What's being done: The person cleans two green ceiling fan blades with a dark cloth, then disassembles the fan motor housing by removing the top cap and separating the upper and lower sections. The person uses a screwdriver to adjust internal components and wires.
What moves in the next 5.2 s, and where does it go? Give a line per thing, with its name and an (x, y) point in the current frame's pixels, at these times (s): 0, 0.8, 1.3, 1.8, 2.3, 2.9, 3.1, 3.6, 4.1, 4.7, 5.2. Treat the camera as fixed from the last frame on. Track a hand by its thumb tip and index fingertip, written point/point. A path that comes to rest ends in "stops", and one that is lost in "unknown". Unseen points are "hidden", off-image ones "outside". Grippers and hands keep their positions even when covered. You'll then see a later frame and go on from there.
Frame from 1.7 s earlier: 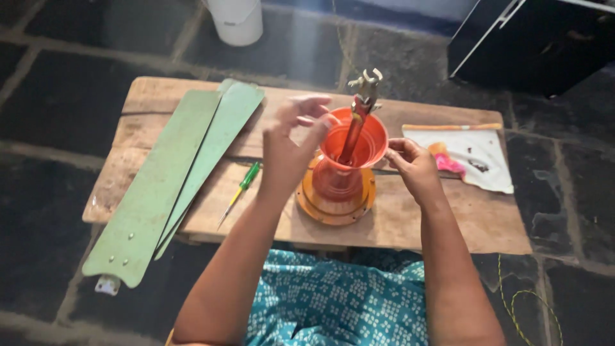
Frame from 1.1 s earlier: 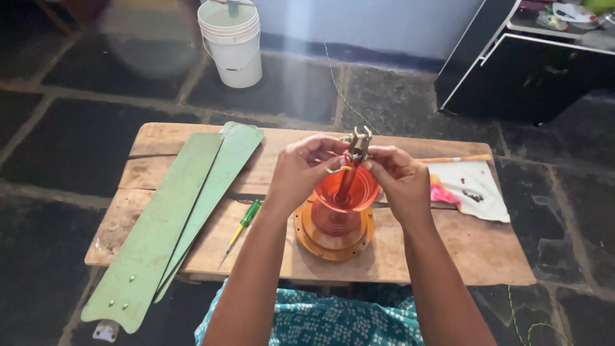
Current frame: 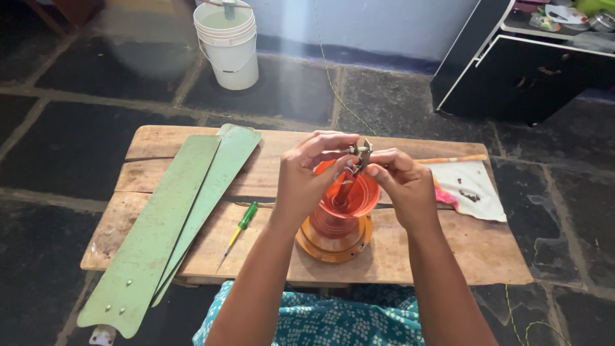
left hand: (350, 159)/(352, 139) (353, 165)/(351, 144) (348, 155)/(349, 153) (354, 148)/(345, 156) (353, 157)/(346, 149) (349, 159)/(345, 149) (348, 155)/(341, 140) (352, 164)/(344, 138) (349, 155)/(349, 141) (344, 152)/(347, 138) (347, 151)/(344, 146)
right hand: (369, 167)/(367, 158) (378, 164)/(379, 155) (381, 160)/(382, 151) (379, 160)/(378, 152) (379, 159)/(378, 153) (378, 160)/(377, 154) (379, 160)/(378, 154) (380, 157)/(379, 151) stops

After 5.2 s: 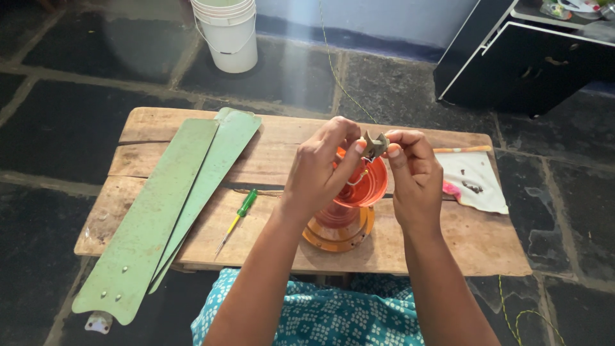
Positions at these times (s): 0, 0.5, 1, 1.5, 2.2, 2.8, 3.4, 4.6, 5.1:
left hand: (360, 140)/(356, 135) (357, 145)/(359, 130) (361, 128)/(360, 147) (366, 127)/(366, 147) (360, 151)/(353, 134) (364, 132)/(356, 149) (359, 146)/(354, 128) (356, 151)/(358, 133) (361, 131)/(356, 151)

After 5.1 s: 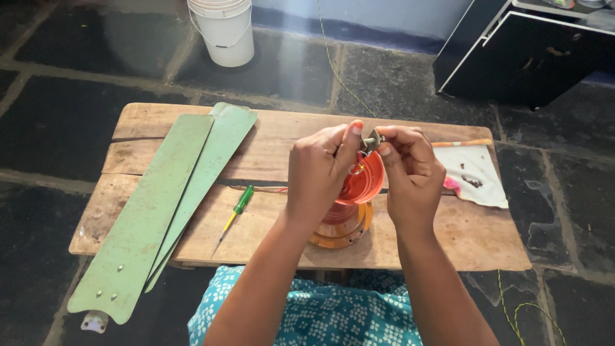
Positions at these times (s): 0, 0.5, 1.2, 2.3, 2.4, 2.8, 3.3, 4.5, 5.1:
long metal bolt: (373, 140) (373, 139) (370, 139) (374, 139) (374, 139) (380, 136) (410, 138) (399, 150) (396, 147)
small metal nut: (357, 139) (356, 139) hidden hidden hidden hidden (353, 131) (379, 146) (382, 143)
metal downrod with shackle: (365, 154) (359, 155) (359, 154) (363, 154) (363, 154) (352, 158) (370, 106) stops
left hand: (358, 125)/(353, 146) (348, 142)/(354, 125) (349, 122)/(349, 140) (357, 124)/(350, 139) (359, 125)/(353, 142) (338, 114)/(331, 134) (355, 140)/(351, 117) (374, 155)/(380, 139) (373, 154)/(382, 140)
right hand: (381, 144)/(383, 132) (384, 144)/(386, 130) (378, 144)/(382, 131) (383, 143)/(388, 132) (384, 144)/(389, 133) (391, 142)/(399, 132) (425, 144)/(436, 135) (418, 154)/(423, 144) (408, 158)/(418, 148)

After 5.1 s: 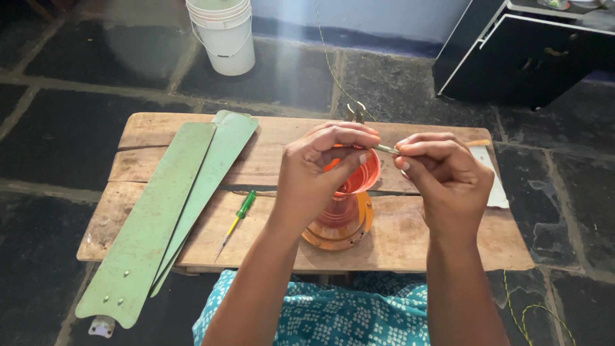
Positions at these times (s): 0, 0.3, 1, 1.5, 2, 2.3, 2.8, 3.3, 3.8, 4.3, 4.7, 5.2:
long metal bolt: (386, 149) (382, 149) (383, 151) (382, 149) (378, 148) (382, 150) (391, 148) (457, 178) (452, 175) (446, 171) stops
small metal nut: (371, 145) (366, 145) (365, 137) (365, 143) (364, 145) (367, 146) (376, 147) (455, 171) (450, 169) (445, 167) stops
bright orange canopy cup: (357, 175) (357, 175) (357, 175) (357, 175) (357, 175) (357, 175) (357, 175) (357, 175) (357, 175) (342, 134) (346, 132) (349, 114)
dark orange canopy cup: (339, 211) (339, 211) (339, 211) (339, 211) (339, 211) (339, 211) (339, 211) (339, 211) (339, 211) (339, 211) (324, 198) (345, 170)
left hand: (363, 155)/(371, 142) (360, 155)/(366, 120) (372, 143)/(360, 101) (372, 151)/(370, 114) (356, 168)/(386, 124) (366, 162)/(384, 123) (370, 157)/(380, 128) (326, 124)/(322, 110) (298, 140)/(305, 114) (325, 163)/(329, 141) (328, 161)/(332, 141) (334, 205)/(329, 141)
right hand: (399, 159)/(407, 149) (397, 157)/(405, 147) (392, 158)/(398, 147) (392, 158)/(399, 147) (394, 158)/(401, 146) (395, 158)/(402, 147) (406, 152)/(411, 142) (460, 179)/(462, 175) (422, 161)/(422, 146) (357, 193)/(362, 154) (326, 215)/(340, 173) (350, 180)/(370, 138)

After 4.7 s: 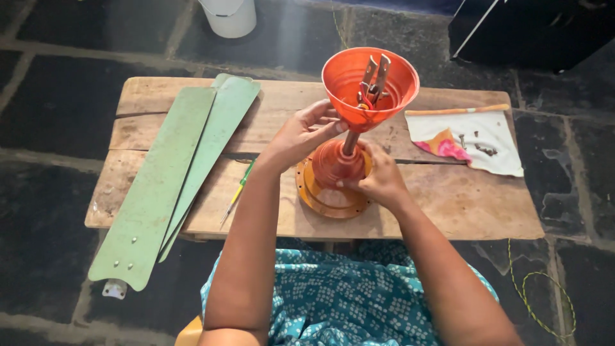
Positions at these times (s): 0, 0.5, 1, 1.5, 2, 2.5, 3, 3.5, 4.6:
bright orange canopy cup: (370, 88) (374, 69) (371, 65) (377, 71) (360, 70) (365, 79) (368, 83) (368, 84) (364, 78)
dark orange canopy cup: (338, 164) (364, 133) (351, 124) (369, 137) (353, 138) (346, 142) stops
metal downrod with shackle: (369, 98) (369, 98) (369, 98) (382, 91) (367, 90) (356, 93) stops
left hand: (343, 126)/(347, 105) (348, 173)/(343, 105) (332, 131)/(318, 109) (328, 128)/(334, 139) (330, 161)/(330, 142) stops
right hand: (338, 183)/(352, 140) (366, 146)/(387, 101) (375, 143)/(372, 120) (349, 155)/(356, 130) (343, 160)/(348, 136) (349, 160)/(351, 143) (351, 162)/(351, 148) (353, 161)/(357, 151) (353, 159)/(351, 156)

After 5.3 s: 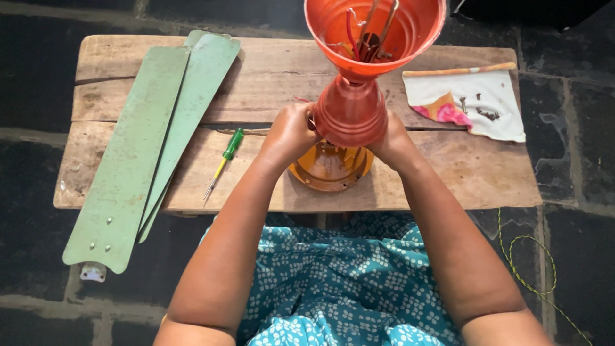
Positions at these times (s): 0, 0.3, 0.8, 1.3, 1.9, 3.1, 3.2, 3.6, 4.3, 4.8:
bright orange canopy cup: (374, 31) (380, 32) (376, 31) (379, 30) (377, 31) (372, 28) (367, 26) (358, 26) stops
right hand: (345, 128)/(348, 104) (354, 118)/(354, 105) (346, 125)/(349, 109) (343, 126)/(352, 94) (343, 130)/(351, 101) (348, 132)/(352, 111) (348, 133)/(353, 106) (349, 133)/(355, 108) (350, 130)/(352, 107) (354, 127)/(353, 115)

